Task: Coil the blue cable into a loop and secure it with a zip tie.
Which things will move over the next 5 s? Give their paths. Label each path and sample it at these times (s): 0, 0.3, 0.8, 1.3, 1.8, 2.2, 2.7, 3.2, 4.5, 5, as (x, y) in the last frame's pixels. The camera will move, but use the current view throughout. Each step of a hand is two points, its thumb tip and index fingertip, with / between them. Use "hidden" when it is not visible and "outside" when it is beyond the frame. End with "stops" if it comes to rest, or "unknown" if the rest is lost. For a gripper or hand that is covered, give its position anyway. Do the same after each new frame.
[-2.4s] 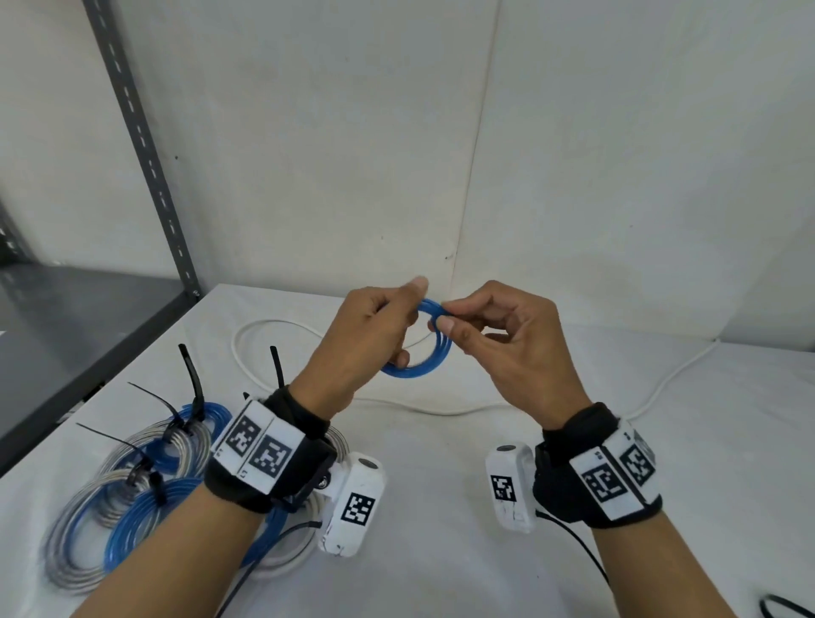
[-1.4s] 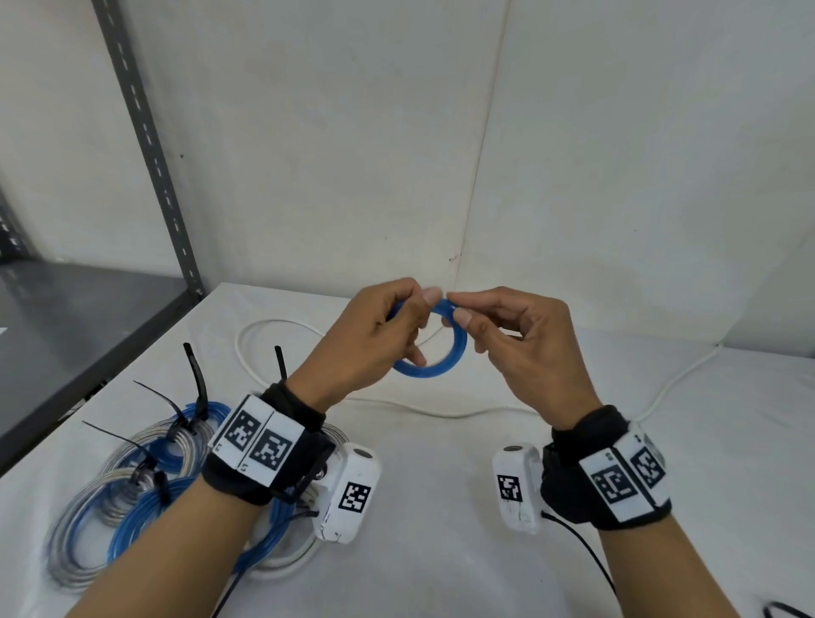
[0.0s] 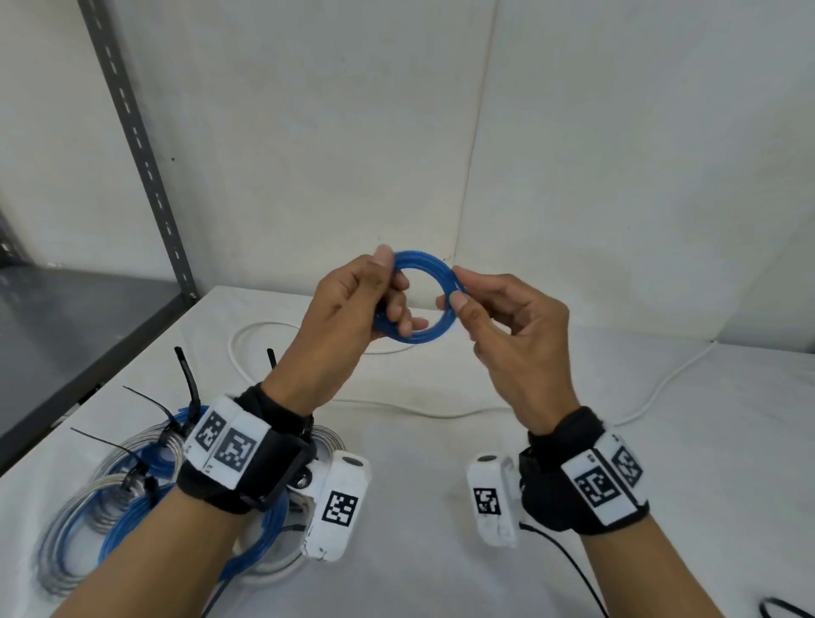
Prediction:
blue cable coil: (418, 297) (415, 360) (389, 293) (417, 292) (418, 356) (410, 313) (442, 299) (422, 340) (416, 324) (420, 350)
left hand: (395, 263)/(411, 298) (417, 314)/(412, 348) (367, 247)/(377, 281) (390, 258)/(410, 278) (414, 331)/(419, 328) (389, 285)/(396, 280) (411, 276)/(417, 284) (416, 272)/(420, 326) (397, 267)/(400, 313) (408, 288)/(405, 339)
right hand: (459, 300)/(453, 279) (443, 334)/(428, 321) (448, 299)/(447, 297) (446, 301)/(457, 283) (445, 336)/(442, 324) (468, 293)/(466, 287) (477, 291)/(472, 260) (449, 310)/(444, 295) (434, 316)/(449, 291) (435, 333)/(446, 307)

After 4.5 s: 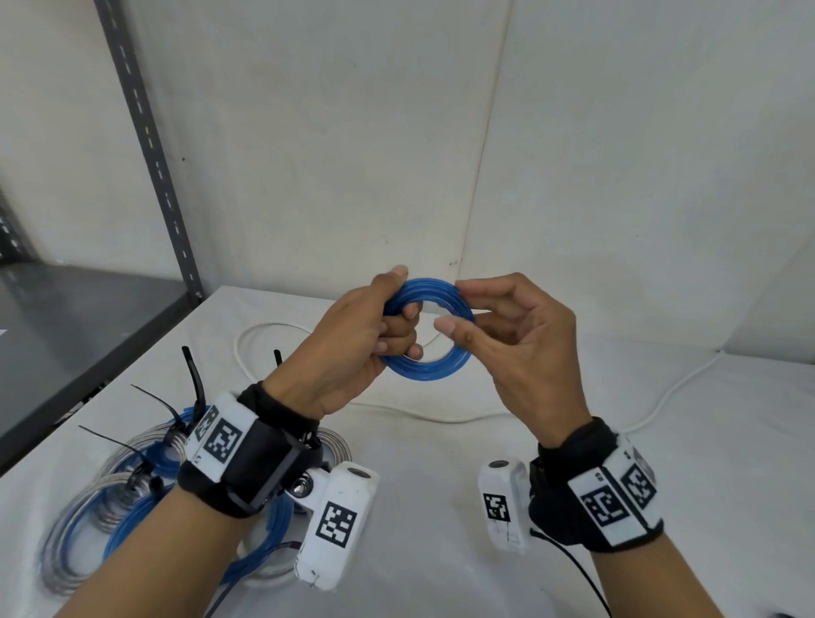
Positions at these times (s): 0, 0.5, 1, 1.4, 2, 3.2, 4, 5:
blue cable coil: (427, 329) (430, 354) (529, 410) (642, 530) (550, 447) (418, 335) (423, 335) (430, 335)
black zip tie: hidden hidden hidden outside (652, 477) (456, 304) (445, 326) (455, 328)
left hand: (408, 271)/(410, 317) (419, 292)/(416, 343) (539, 355)/(521, 390) (670, 486)/(650, 518) (550, 402)/(536, 444) (427, 297)/(417, 313) (433, 307)/(423, 319) (442, 313)/(431, 325)
right hand: (444, 321)/(460, 296) (445, 338)/(457, 312) (560, 385)/(569, 372) outside/(796, 594) (641, 455)/(631, 450) (469, 307)/(443, 329) (455, 336)/(465, 366) (470, 331)/(478, 358)

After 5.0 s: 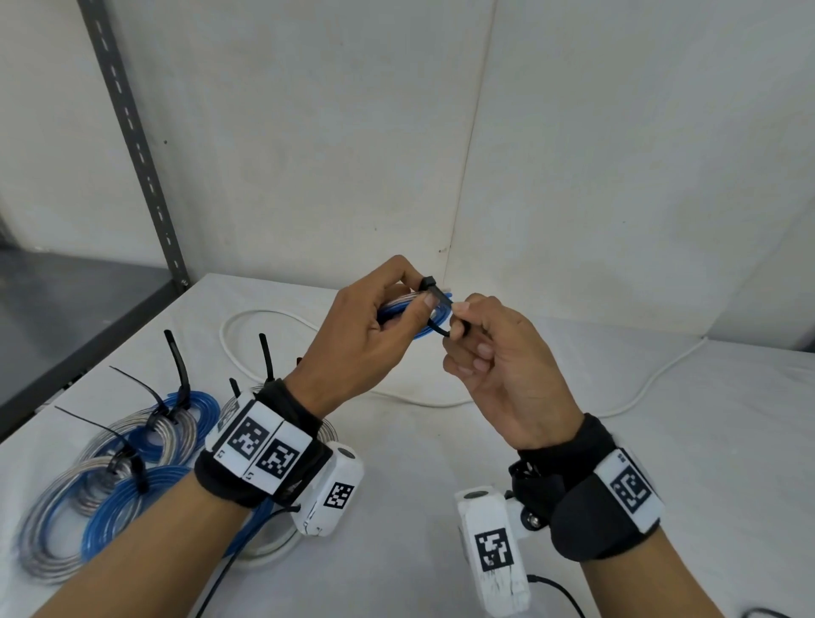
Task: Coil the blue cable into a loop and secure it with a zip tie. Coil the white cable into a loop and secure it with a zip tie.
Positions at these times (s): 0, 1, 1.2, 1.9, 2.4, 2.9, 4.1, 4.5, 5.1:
blue cable coil: (415, 315) (471, 393) (466, 397) (464, 400) (334, 407) (339, 388) (317, 532) stops
black zip tie: (439, 307) (497, 342) (490, 336) (495, 339) (374, 368) (360, 347) (339, 463) stops
white cable: (418, 403) (418, 403) (418, 403) (418, 403) (418, 403) (418, 403) (426, 333) (515, 153) (453, 322)
left hand: (426, 292)/(416, 304) (483, 356)/(476, 383) (485, 355)/(466, 385) (485, 367)/(470, 390) (404, 419)/(384, 386) (346, 385)/(334, 348) (403, 331)/(403, 307) (398, 218)/(368, 259) (450, 219)/(412, 241)
right hand: (455, 310)/(462, 336) (513, 292)/(505, 297) (509, 293)/(500, 298) (523, 283)/(514, 288) (398, 308)/(402, 318) (415, 330)/(427, 340) (460, 318)/(445, 320) (599, 226)/(586, 220) (471, 223)/(461, 217)

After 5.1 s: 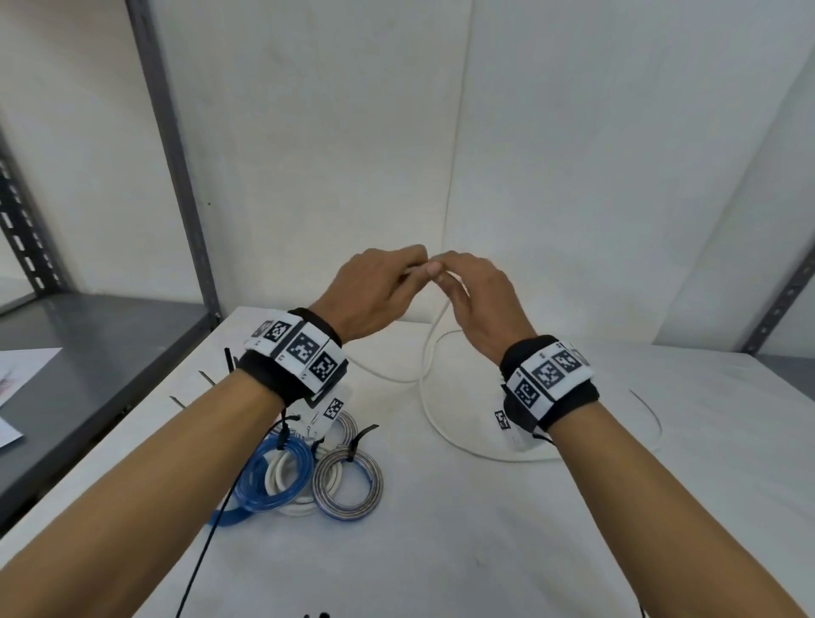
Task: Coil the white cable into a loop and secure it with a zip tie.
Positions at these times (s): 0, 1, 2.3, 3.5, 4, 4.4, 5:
white cable: (433, 325) (518, 215) (417, 247) (388, 295) (360, 299) (364, 290) (417, 329)
left hand: (430, 264)/(407, 278) (404, 252)/(396, 275) (354, 251)/(357, 248) (359, 261)/(368, 255) (335, 274)/(330, 272) (335, 262)/(336, 270) (402, 289)/(408, 320)
right hand: (445, 265)/(439, 261) (603, 242)/(584, 238) (437, 294)/(460, 246) (407, 322)/(409, 345) (400, 347)/(407, 369) (415, 346)/(429, 372) (491, 309)/(486, 326)

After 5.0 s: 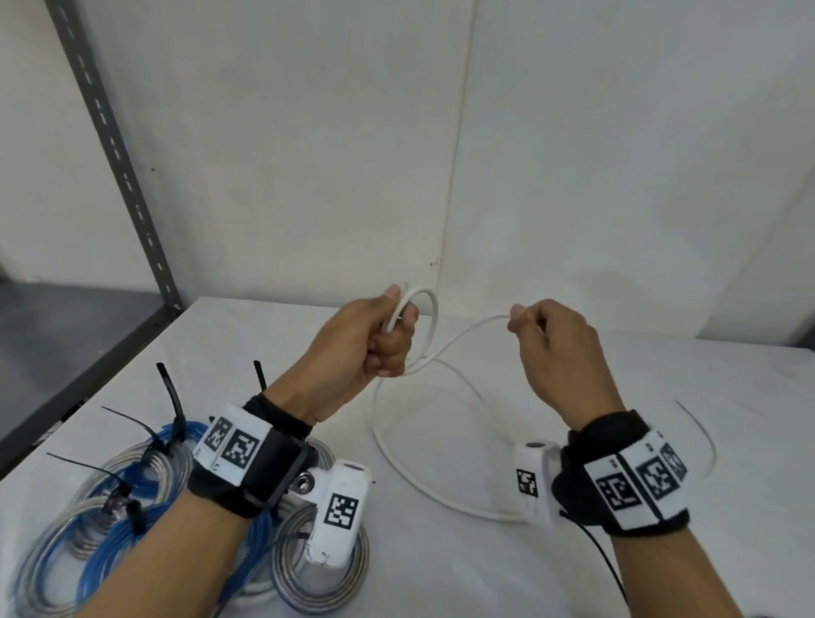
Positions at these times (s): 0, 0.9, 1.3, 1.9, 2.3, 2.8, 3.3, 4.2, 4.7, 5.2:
white cable: (415, 334) (417, 310) (368, 296) (375, 303) (435, 335) (438, 316) (490, 366) (389, 309) (408, 344) (413, 351)
left hand: (394, 284)/(401, 329) (400, 287)/(450, 306) (326, 258)/(347, 282) (337, 247)/(325, 289) (424, 296)/(403, 335) (437, 328)/(430, 366) (455, 377)/(426, 397) (370, 269)/(376, 301) (379, 267)/(361, 317) (401, 270)/(397, 328)
right hand: (516, 308)/(508, 330) (417, 333)/(406, 322) (393, 351)/(400, 367) (427, 355)/(457, 396) (488, 310)/(504, 352) (484, 306)/(458, 322) (518, 313)/(499, 304) (384, 345)/(406, 343) (434, 315)/(407, 320) (445, 305)/(413, 304)

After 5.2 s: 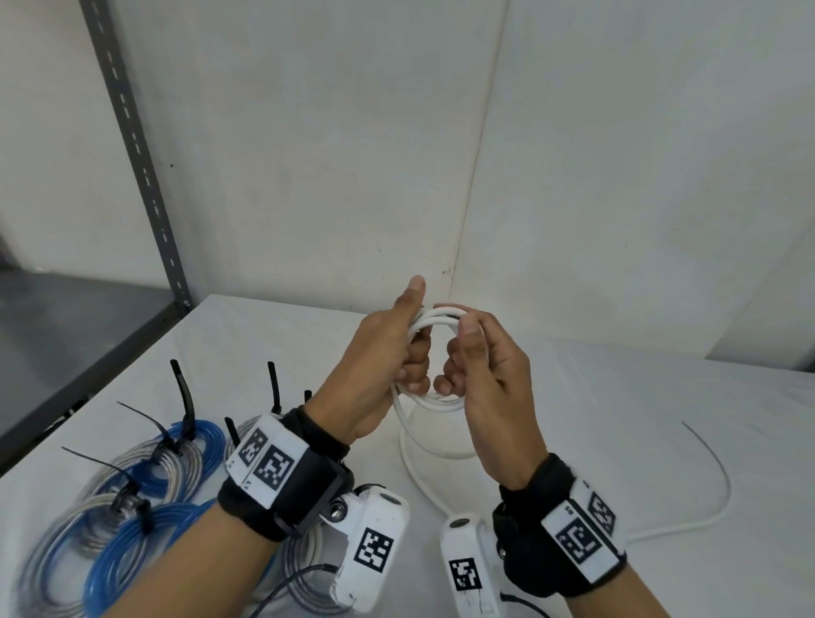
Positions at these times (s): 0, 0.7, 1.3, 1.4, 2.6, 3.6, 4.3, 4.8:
white cable: (434, 361) (464, 373) (463, 385) (461, 380) (440, 319) (400, 320) (425, 342) (433, 331)
left hand: (425, 277)/(420, 336) (449, 298)/(448, 364) (461, 316)/(439, 375) (441, 303)/(425, 359) (432, 312)/(445, 358) (359, 280)/(382, 302) (414, 290)/(411, 335) (440, 328)/(441, 371)
right hand: (470, 315)/(435, 313) (505, 311)/(477, 326) (499, 311)/(485, 357) (498, 311)/(472, 332) (453, 326)/(429, 330) (400, 370)/(413, 385) (483, 325)/(489, 348) (461, 328)/(437, 321)

